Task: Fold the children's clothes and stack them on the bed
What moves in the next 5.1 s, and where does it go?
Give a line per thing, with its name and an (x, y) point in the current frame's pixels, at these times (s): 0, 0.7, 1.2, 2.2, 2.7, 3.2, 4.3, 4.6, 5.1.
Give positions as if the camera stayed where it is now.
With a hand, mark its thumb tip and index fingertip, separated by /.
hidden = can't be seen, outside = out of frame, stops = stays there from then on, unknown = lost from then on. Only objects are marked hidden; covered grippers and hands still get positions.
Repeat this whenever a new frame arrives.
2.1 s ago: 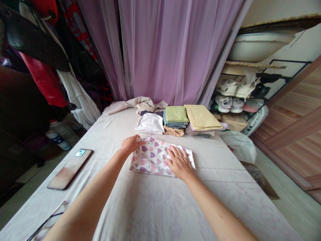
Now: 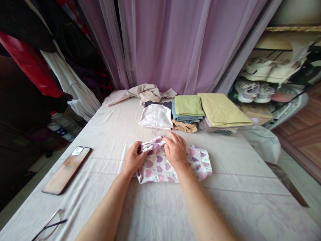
left hand: (148, 149)/(145, 148) (149, 150)/(145, 144) (150, 150)/(146, 142) (150, 152)/(150, 149) (153, 150)/(152, 146) (148, 146)/(151, 144) (151, 145)/(150, 143) (148, 144)/(149, 143) (140, 141)/(139, 143)
right hand: (167, 143)/(161, 139) (153, 151)/(152, 147) (151, 150)/(151, 151) (160, 143)/(158, 144) (157, 144)/(154, 144) (157, 144)/(154, 142) (150, 149)/(145, 147) (156, 145)/(151, 144) (154, 147)/(150, 147)

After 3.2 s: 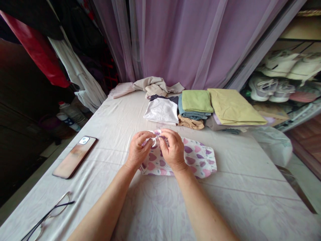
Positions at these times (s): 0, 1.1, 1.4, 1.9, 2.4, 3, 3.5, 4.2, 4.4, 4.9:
heart-print children's pants: (180, 157) (179, 157) (179, 157) (179, 157) (178, 156) (179, 156) (179, 157) (178, 157) (180, 154) (182, 150)
left hand: (153, 139)/(156, 137) (156, 139)/(155, 137) (153, 137)/(154, 137) (144, 134)/(144, 136) (145, 137)/(144, 138) (149, 137)/(152, 135) (152, 138)/(156, 137) (162, 156)/(159, 149) (164, 167)/(163, 147) (164, 147)/(163, 139)
right hand: (162, 138)/(159, 136) (155, 142)/(149, 140) (161, 139)/(155, 137) (158, 141)/(154, 140) (157, 145)/(155, 145) (159, 141)/(154, 141) (161, 139)/(157, 133) (179, 129)/(179, 128) (187, 126)/(188, 126) (193, 125)/(194, 125)

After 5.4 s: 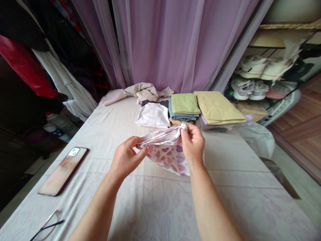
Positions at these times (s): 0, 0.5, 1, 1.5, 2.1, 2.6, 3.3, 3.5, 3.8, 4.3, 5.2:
heart-print children's pants: (170, 152) (160, 145) (139, 119) (152, 158) (153, 167) (150, 160) (140, 144) (138, 140) (138, 140) (139, 137) (156, 156)
left hand: (148, 147)/(146, 145) (127, 129)/(126, 123) (106, 130)/(110, 117) (144, 194)/(152, 186) (157, 151)/(153, 137) (155, 214)/(150, 169) (120, 140)/(122, 142) (115, 133)/(119, 137) (116, 139)/(111, 132) (138, 154)/(138, 141) (140, 161)/(136, 154)
right hand: (183, 127)/(183, 127) (180, 117)/(179, 115) (167, 108)/(168, 103) (180, 166)/(174, 161) (184, 170)/(177, 169) (179, 155)/(174, 153) (147, 123)/(144, 121) (146, 120)/(145, 117) (156, 122)/(157, 120) (151, 138)/(153, 140) (162, 132)/(159, 128)

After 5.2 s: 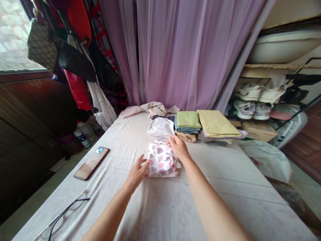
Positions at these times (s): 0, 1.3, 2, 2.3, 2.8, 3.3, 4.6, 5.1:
heart-print children's pants: (162, 159) (164, 158) (165, 158) (163, 159) (163, 159) (162, 159) (184, 131) (186, 124)
left hand: (149, 161)/(147, 156) (166, 158)/(164, 148) (171, 162)/(166, 149) (168, 160)/(165, 149) (154, 154)/(156, 148) (158, 151)/(156, 153) (147, 151)/(152, 150) (146, 153)/(150, 149)
right hand: (169, 139)/(166, 137) (174, 154)/(173, 154) (179, 157)/(179, 148) (169, 156)/(166, 149) (169, 157)/(166, 151) (168, 161)/(167, 151) (192, 124)/(187, 119) unknown

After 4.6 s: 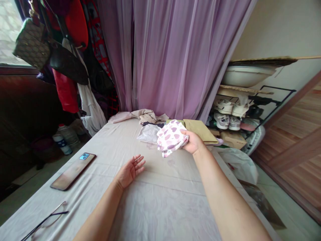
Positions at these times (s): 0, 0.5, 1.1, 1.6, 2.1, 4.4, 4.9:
heart-print children's pants: (172, 138) (173, 132) (175, 126) stops
pink striped children's pants: (120, 117) (120, 117) (120, 117) (120, 117) (120, 117) hidden (133, 128)

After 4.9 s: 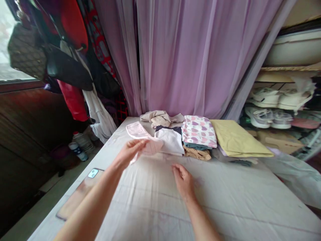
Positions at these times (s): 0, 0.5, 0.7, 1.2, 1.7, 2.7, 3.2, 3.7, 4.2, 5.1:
pink striped children's pants: (144, 139) (153, 161) (155, 164) (164, 193) (160, 190) (177, 194) (169, 190) (181, 170) (192, 189) (187, 205)
left hand: (145, 140)/(146, 141) (154, 188)/(150, 180) (150, 180)/(148, 181) (138, 189)/(136, 188) (145, 175)/(140, 171) (153, 160)/(147, 161) (130, 176)/(126, 177) (137, 157)/(136, 156) (162, 218)/(166, 197) (141, 165)/(138, 157)
right hand: (174, 167)/(171, 165) (165, 184)/(167, 177) (170, 176)/(169, 185) (194, 186)/(196, 173) (168, 167)/(166, 170) (269, 198)/(260, 204) (223, 192)/(224, 183) (256, 168)/(248, 163) (283, 189)/(277, 177) (270, 182)/(271, 183)

